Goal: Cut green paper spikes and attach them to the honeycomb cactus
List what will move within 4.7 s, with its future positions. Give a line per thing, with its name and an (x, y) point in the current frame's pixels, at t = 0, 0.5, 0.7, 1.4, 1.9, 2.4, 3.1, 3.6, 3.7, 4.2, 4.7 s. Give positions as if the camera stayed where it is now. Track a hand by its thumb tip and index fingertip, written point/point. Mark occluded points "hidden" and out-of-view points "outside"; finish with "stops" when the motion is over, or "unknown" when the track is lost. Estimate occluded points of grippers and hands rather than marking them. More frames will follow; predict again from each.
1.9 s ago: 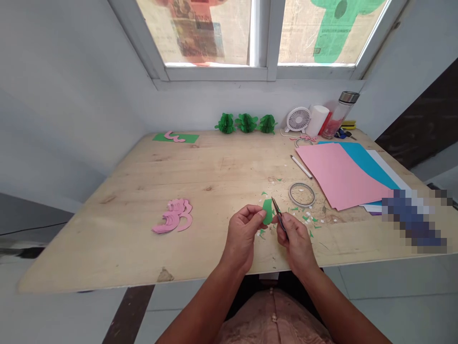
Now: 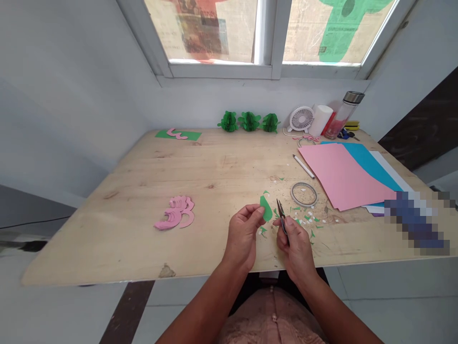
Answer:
small green paper piece: (266, 208) (270, 213) (273, 215) (270, 208) (273, 211) (273, 211) (274, 211) (272, 208) (272, 208) (271, 207) (268, 207)
small scissors: (282, 217) (289, 205) (288, 204) (278, 217) stops
left hand: (265, 209)/(263, 210) (273, 218)/(268, 221) (271, 216)/(267, 210) (272, 208)/(268, 208) (275, 211)/(270, 212) (276, 212)/(270, 212) (275, 211)/(271, 212) (273, 211)/(269, 211) (273, 210)/(269, 211) (270, 209)/(266, 210) (267, 207)/(263, 209)
right hand: (287, 217)/(275, 224) (280, 212)/(282, 216) (279, 212)/(281, 216) (283, 216)/(273, 227) (284, 217)/(278, 231) (284, 217)/(281, 235) (285, 217)/(280, 233) (284, 218)/(274, 228) (284, 218)/(274, 228) (283, 218)/(273, 229) (281, 220)/(272, 231)

